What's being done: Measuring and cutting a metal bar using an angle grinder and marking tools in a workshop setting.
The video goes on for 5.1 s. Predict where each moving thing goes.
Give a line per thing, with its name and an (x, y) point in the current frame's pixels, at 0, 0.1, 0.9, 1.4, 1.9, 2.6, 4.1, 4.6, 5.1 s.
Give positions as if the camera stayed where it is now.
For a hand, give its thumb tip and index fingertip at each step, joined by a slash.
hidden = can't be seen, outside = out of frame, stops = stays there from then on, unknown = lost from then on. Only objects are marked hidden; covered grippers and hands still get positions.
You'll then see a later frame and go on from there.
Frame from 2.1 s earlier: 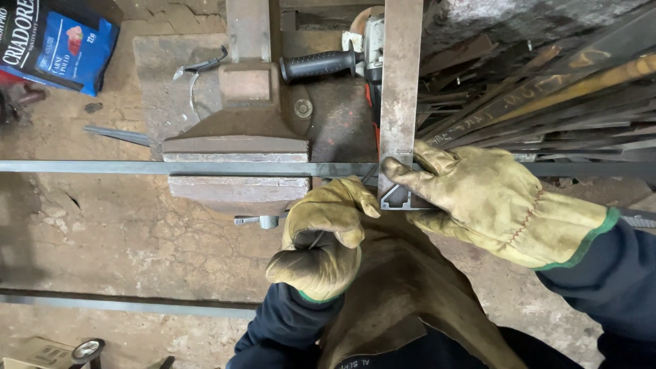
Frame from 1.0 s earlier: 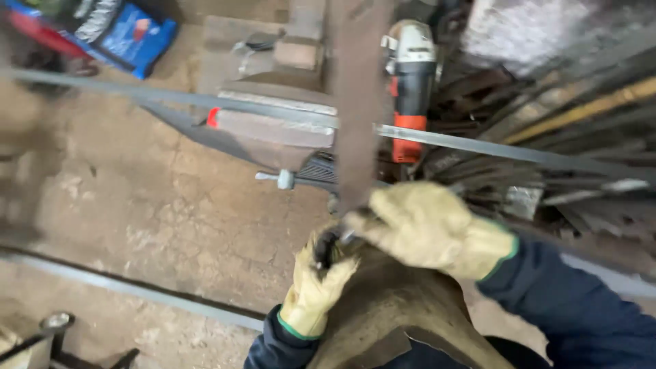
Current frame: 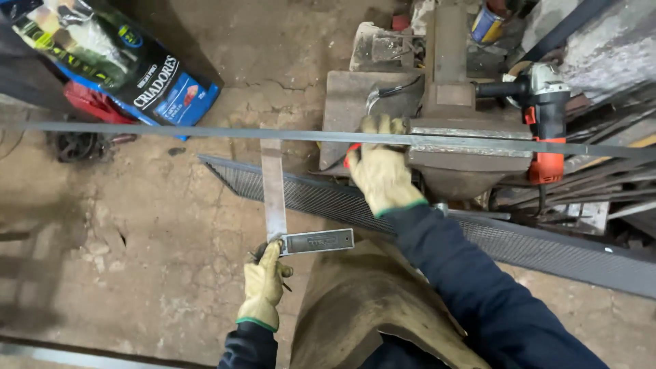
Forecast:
steel try square: (276, 213) (277, 201) (352, 123) (348, 158) stops
thin metal scriber: (281, 281) (278, 271) hidden hidden hidden (320, 171) stops
clear safety glasses: (381, 95) (381, 94) (367, 217) (393, 233) (421, 255) (526, 325) hidden hidden hidden
left hand: (276, 242)/(282, 242) (274, 231)/(280, 231) (330, 142)/(318, 146) (389, 110)/(380, 109) (346, 168)/(336, 161) (508, 333)/(507, 298) unknown
right hand: (356, 152)/(374, 124) (372, 136)/(386, 125) (386, 248)/(389, 236) (410, 291)/(411, 268) (445, 300)/(445, 274) (575, 362)/(572, 293) unknown

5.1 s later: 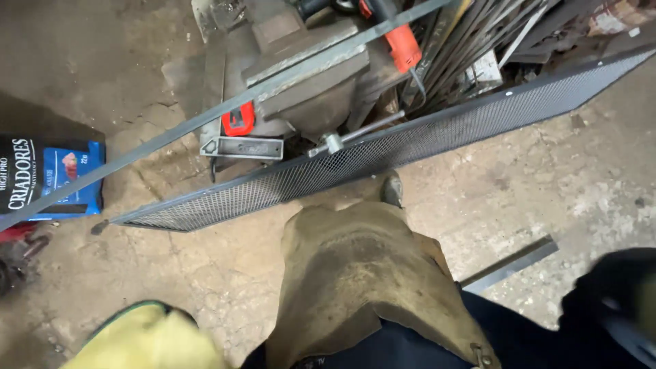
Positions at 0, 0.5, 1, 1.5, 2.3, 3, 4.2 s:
orange and black angle grinder: (392, 23) outside (441, 41) (426, 140) (447, 138) (432, 103) (441, 75)
flat metal bar piece: outside outside outside outside outside (482, 4) (478, 17)
left hand: (219, 351)/(197, 264) (394, 230)/(383, 204) (409, 235)/(397, 218) (458, 170)/(437, 139) (466, 185)/(481, 178) (440, 104)/(449, 95) (453, 84)/(456, 70)

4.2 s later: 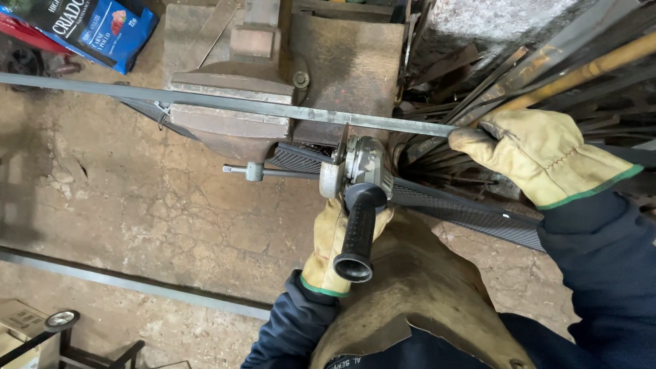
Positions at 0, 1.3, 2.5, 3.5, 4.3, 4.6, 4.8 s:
orange and black angle grinder: (364, 182) (364, 176) (365, 173) (367, 172) (366, 167) stops
left hand: (342, 204)/(365, 191) (344, 192)/(362, 181) (346, 194)/(366, 185) (342, 189)/(368, 181) (338, 184)/(360, 170) (336, 187)/(364, 177) (333, 185)/(366, 176)
right hand: (457, 146)/(476, 138) (459, 145)/(498, 148) (460, 143)/(500, 144) (460, 145)/(490, 145) (460, 145)/(494, 147) (460, 144)/(495, 145) (460, 145)/(499, 147)

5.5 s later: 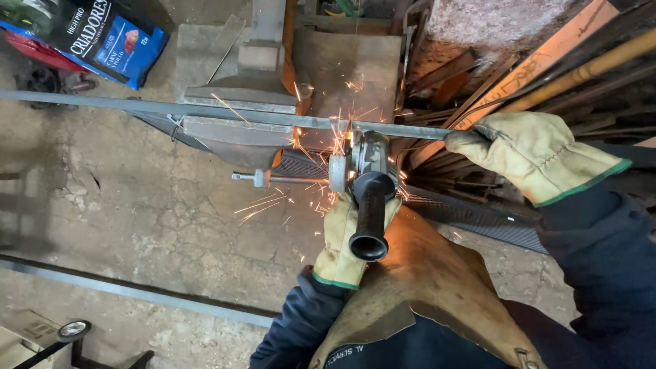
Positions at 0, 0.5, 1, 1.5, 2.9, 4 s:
orange and black angle grinder: (370, 172) (369, 174) (370, 173) (370, 173) (371, 296) (296, 350)
flat metal bar piece: (492, 138) (495, 139) (495, 141) (494, 142) (505, 229) (440, 294)
left hand: (337, 190)/(366, 176) (343, 191)/(370, 183) (350, 190)/(370, 181) (342, 190)/(365, 180) (370, 343)/(373, 327) outside/(287, 353)
right hand: (455, 149)/(493, 152) (457, 150)/(485, 143) (457, 151)/(489, 155) (453, 151)/(476, 146) (484, 246)/(506, 229) (424, 291)/(430, 286)

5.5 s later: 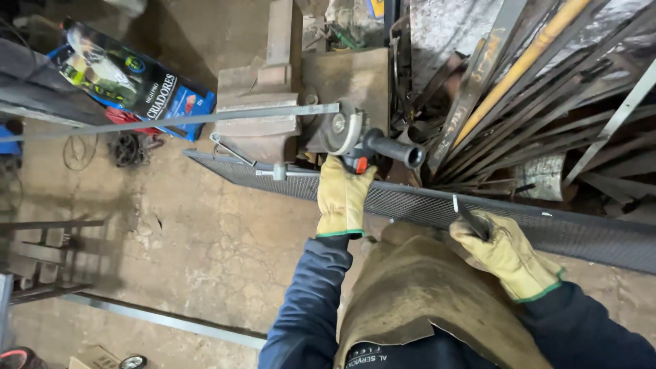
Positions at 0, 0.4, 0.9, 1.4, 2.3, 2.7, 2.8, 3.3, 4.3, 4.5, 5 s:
orange and black angle grinder: (354, 147) (355, 147) (353, 163) (373, 209) (372, 108) (351, 67) (350, 67) (347, 78) hidden hidden hidden
flat metal bar piece: (474, 222) (483, 221) (482, 221) (480, 217) (499, 239) (498, 261) (503, 254) (458, 209) (201, 342) (187, 352) (99, 316)
left hand: (377, 168)/(351, 146) (375, 171)/(346, 151) (371, 185)/(344, 169) (378, 234)/(372, 213) (391, 127)/(376, 120) (351, 69)/(370, 75) (349, 68)/(366, 71) (359, 185)/(344, 170) outside outside (118, 334)/(122, 342)
right hand: (474, 217)/(459, 236) (487, 216)/(473, 230) (486, 215)/(480, 228) (480, 222)/(486, 213) (479, 243)/(487, 230) (470, 258)/(476, 252) (472, 255)/(477, 250) (432, 216)/(431, 220) (175, 272)/(176, 264) (167, 261)/(178, 257) (60, 251)/(77, 267)

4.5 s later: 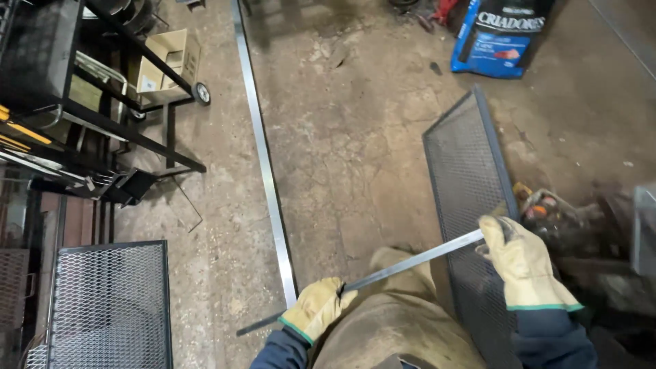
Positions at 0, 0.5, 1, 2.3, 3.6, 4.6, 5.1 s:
flat metal bar piece: (374, 278) (358, 140) (309, 70) outside outside outside outside
left hand: (355, 294)/(340, 291) (339, 165)/(328, 170) (290, 97)/(297, 101) outside outside outside outside
right hand: (487, 222)/(484, 225) (429, 65)/(411, 91) (302, 65)/(304, 79) outside outside outside outside

